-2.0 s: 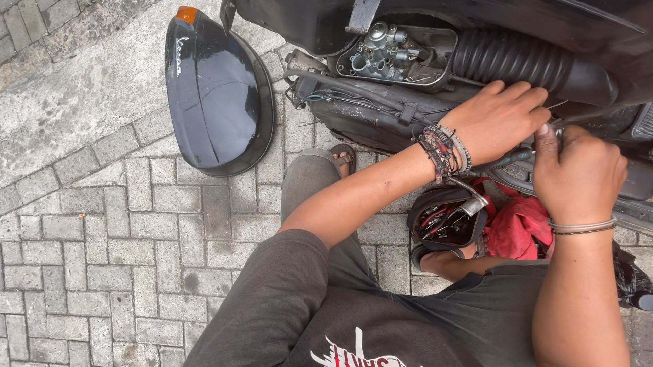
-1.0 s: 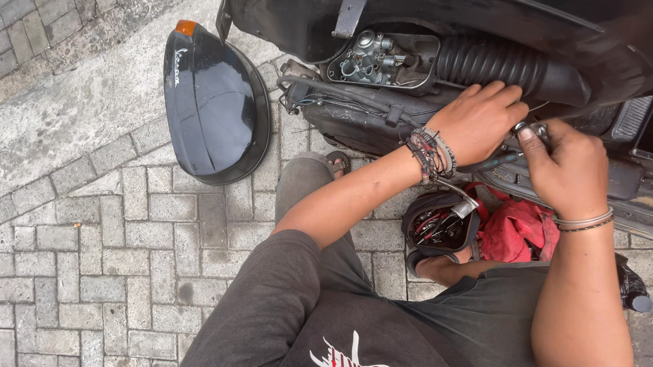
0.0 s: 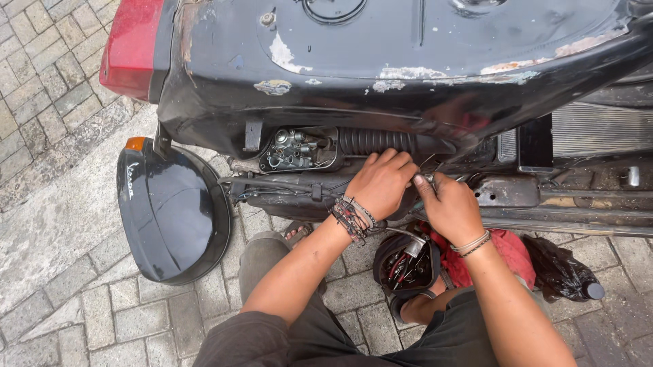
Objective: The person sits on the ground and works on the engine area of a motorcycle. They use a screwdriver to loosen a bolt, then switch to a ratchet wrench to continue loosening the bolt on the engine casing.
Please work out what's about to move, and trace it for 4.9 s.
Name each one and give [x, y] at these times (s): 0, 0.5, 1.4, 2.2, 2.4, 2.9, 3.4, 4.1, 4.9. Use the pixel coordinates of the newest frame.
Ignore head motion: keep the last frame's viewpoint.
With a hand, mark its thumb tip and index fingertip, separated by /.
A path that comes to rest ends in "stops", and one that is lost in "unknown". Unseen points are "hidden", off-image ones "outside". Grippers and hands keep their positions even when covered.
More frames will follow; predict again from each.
chrome socket wrench: [431, 186] [434, 181] [426, 180] [430, 175] [426, 182] [423, 180] [434, 181] [430, 180] [470, 168]
left hand: [411, 183]/[411, 175] [413, 189]/[416, 174] [409, 187]/[412, 175] [416, 187]/[419, 173] [412, 190]/[419, 176] [410, 186]/[411, 177] [408, 189]/[415, 173] [410, 189]/[411, 173] [435, 185]/[430, 177]
right hand: [417, 180]/[426, 189] [428, 180]/[431, 188] [428, 184]/[435, 182] [433, 171]/[433, 180] [427, 184]/[432, 199] [427, 178]/[434, 184] [429, 185]/[437, 177] [428, 188]/[433, 177] [513, 156]/[506, 157]

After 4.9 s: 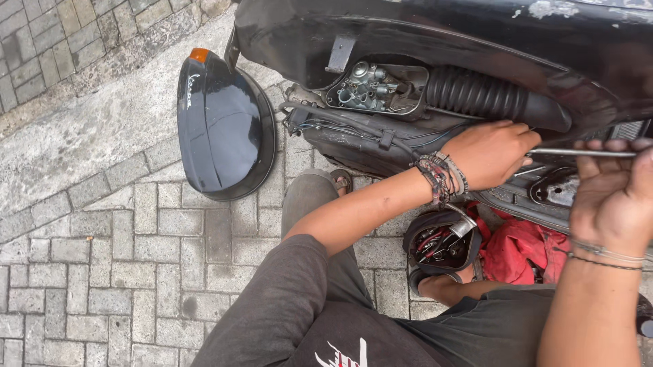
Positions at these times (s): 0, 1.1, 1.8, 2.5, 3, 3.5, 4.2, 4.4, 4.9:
chrome socket wrench: [582, 153] [576, 158] [569, 161] [572, 153] [496, 161] [514, 170] [541, 155] [542, 157] [541, 175]
left hand: [528, 163]/[524, 152] [514, 158]/[524, 149] [494, 151]/[516, 136] [512, 148]/[500, 139] [504, 145]/[515, 132] [509, 146]/[522, 129] [512, 149]/[516, 135] [514, 149]/[519, 136] [515, 153]/[532, 140]
right hand: [651, 151]/[637, 150] outside/[626, 176] [616, 158]/[589, 159] [593, 162]/[588, 139] [444, 162]/[455, 146] [503, 190]/[510, 174] [541, 153]/[533, 155] [544, 157]/[538, 161] [540, 183]/[534, 169]

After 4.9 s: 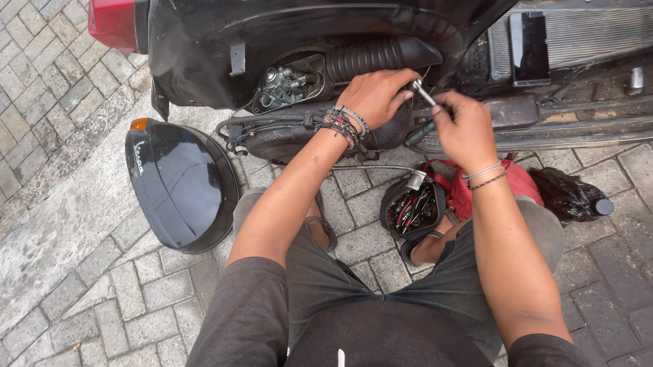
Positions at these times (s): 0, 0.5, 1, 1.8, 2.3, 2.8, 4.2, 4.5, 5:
chrome socket wrench: [435, 105] [401, 123] [422, 115] [407, 125] [436, 91] [412, 128] [405, 125] [419, 118] [436, 109]
left hand: [408, 95]/[415, 80] [398, 98]/[413, 88] [402, 99]/[406, 93] [400, 97]/[402, 89] [407, 97]/[399, 83] [403, 99]/[403, 93] stops
right hand: [437, 111]/[429, 103] [397, 125]/[407, 101] [422, 119]/[411, 97] [405, 122]/[407, 108] [442, 95]/[427, 92] [410, 124]/[404, 120] [402, 123]/[398, 107] [414, 123]/[409, 103] [432, 114]/[421, 99]

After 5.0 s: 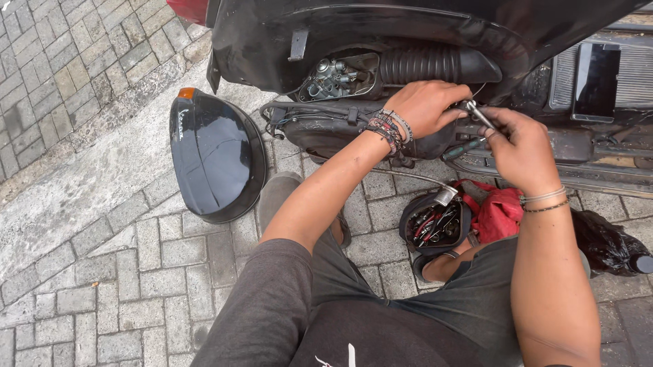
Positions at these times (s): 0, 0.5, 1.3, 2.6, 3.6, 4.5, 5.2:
chrome socket wrench: [491, 127] [459, 132] [463, 144] [494, 121] [460, 133] [453, 141] [489, 106]
left hand: [464, 115]/[461, 101] [449, 109]/[459, 101] [459, 113]/[466, 103] [463, 114]/[466, 102] [452, 112]/[462, 103] [455, 114]/[464, 102] [458, 113]/[457, 97]
right hand: [485, 131]/[477, 114] [454, 142]/[456, 117] [458, 144]/[461, 117] [492, 123]/[481, 113] [456, 142]/[458, 112] [445, 142]/[454, 119] [504, 118]/[486, 97]

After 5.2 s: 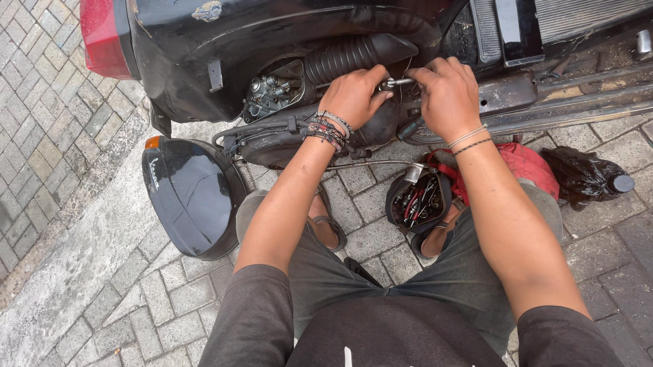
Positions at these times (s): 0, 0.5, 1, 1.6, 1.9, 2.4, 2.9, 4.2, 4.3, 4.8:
chrome socket wrench: [414, 81] [394, 121] [407, 99] [411, 108] [392, 116] [409, 81] [424, 81] [418, 82] [418, 74] [396, 125]
left hand: [389, 95]/[382, 81] [386, 96]/[387, 89] [383, 97]/[381, 87] [389, 94]/[391, 81] [382, 98]/[380, 92] [392, 96]/[378, 84] [386, 95]/[392, 72] [387, 98]/[385, 85] [387, 96]/[382, 86] [382, 100]/[383, 94]
right hand: [431, 87]/[408, 73] [387, 125]/[395, 99] [411, 104]/[397, 89] [411, 120]/[404, 85] [386, 130]/[393, 89] [423, 86]/[402, 74] [441, 90]/[419, 73] [426, 86]/[413, 80] [424, 76]/[415, 71] [392, 129]/[384, 96]

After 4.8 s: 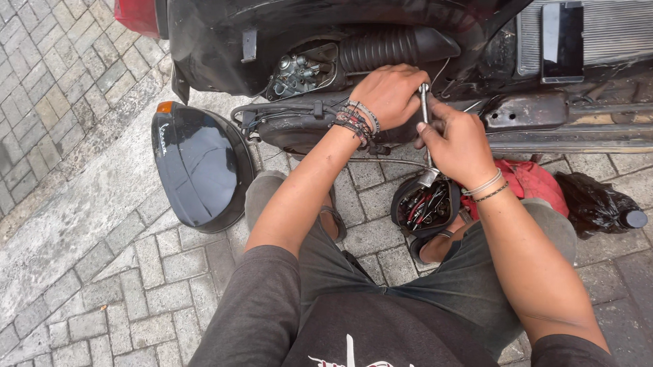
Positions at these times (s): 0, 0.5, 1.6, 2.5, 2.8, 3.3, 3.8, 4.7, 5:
chrome socket wrench: [425, 124] [448, 81] [452, 80] [421, 119] [448, 95] [454, 101] [421, 120] [433, 115] [431, 105]
left hand: [415, 96]/[417, 90] [421, 93]/[416, 82] [422, 93]/[415, 81] [411, 93]/[413, 88] [419, 92]/[414, 84] [424, 88]/[427, 76] [411, 95]/[416, 86] [403, 92]/[416, 80] [404, 91]/[418, 80]
right hand: [422, 128]/[418, 93] [459, 84]/[449, 75] [460, 86]/[451, 77] [411, 123]/[421, 113] [449, 101]/[447, 92] [454, 109]/[454, 95] [413, 115]/[408, 116] [429, 120]/[422, 109] [430, 111]/[421, 106]

